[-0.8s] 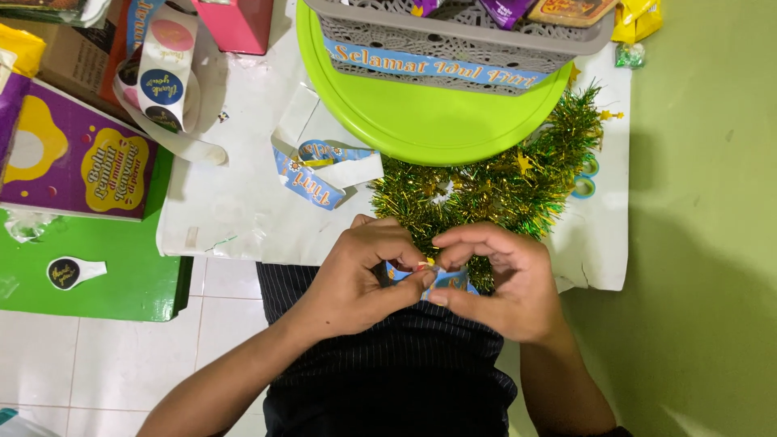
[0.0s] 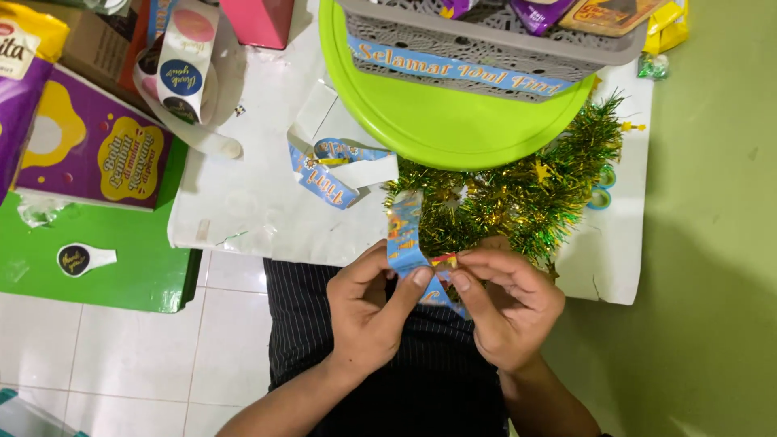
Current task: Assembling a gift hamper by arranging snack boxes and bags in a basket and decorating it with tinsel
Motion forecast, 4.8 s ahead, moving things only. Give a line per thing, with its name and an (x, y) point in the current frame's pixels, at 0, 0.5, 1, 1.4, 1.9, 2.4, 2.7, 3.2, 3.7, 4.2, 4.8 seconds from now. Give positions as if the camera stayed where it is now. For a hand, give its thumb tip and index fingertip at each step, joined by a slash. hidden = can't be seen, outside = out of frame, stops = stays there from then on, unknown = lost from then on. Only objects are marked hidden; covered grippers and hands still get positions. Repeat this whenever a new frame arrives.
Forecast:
blue printed ribbon strip: (416, 259) (420, 257) (413, 255) (412, 255) (414, 254) (410, 251) (416, 248) (418, 261) (447, 265) (466, 251) (478, 268)
blue-handled scissors: (601, 188) (601, 188) (601, 188) (601, 188) (601, 188) (601, 188) (601, 188) (601, 188) (598, 201) (622, 317) (491, 340)
left hand: (425, 271)/(426, 268) (427, 271)/(432, 265) (423, 269)/(423, 261) (421, 265)/(416, 252) (426, 265)/(419, 257) (423, 265)/(419, 253) (427, 270)/(409, 246) (420, 262)/(417, 266) (448, 272)/(447, 259) (470, 264)/(468, 251) (485, 288)/(479, 277)
right hand: (459, 274)/(465, 256) (456, 260)/(458, 240) (450, 254)/(451, 238) (441, 254)/(443, 238) (437, 264)/(439, 249) (430, 273)/(433, 270) (436, 278)/(440, 276) (559, 259)/(557, 243) (604, 214)/(601, 193) (606, 344)/(618, 304) (466, 376)/(496, 310)

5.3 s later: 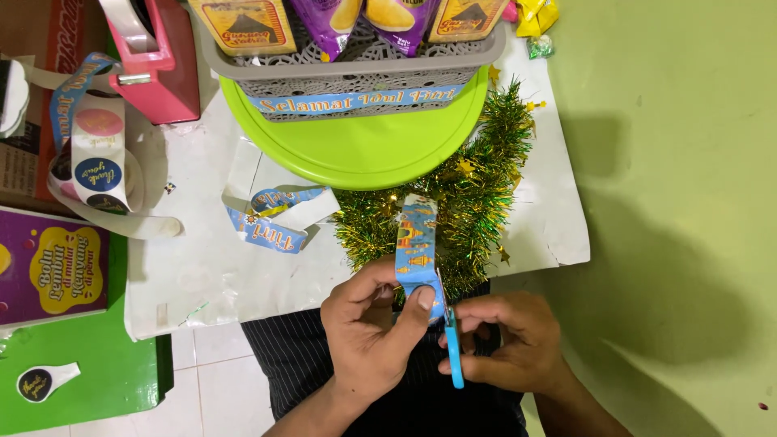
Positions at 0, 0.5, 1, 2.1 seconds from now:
blue printed ribbon strip: (418, 261) (426, 273) (428, 269) (419, 320)
blue-handled scissors: (452, 334) (458, 338) (487, 318) (451, 319)
right hand: (441, 367)/(455, 313) (446, 377)/(458, 310) (469, 363)/(474, 295) (442, 358)/(445, 292)

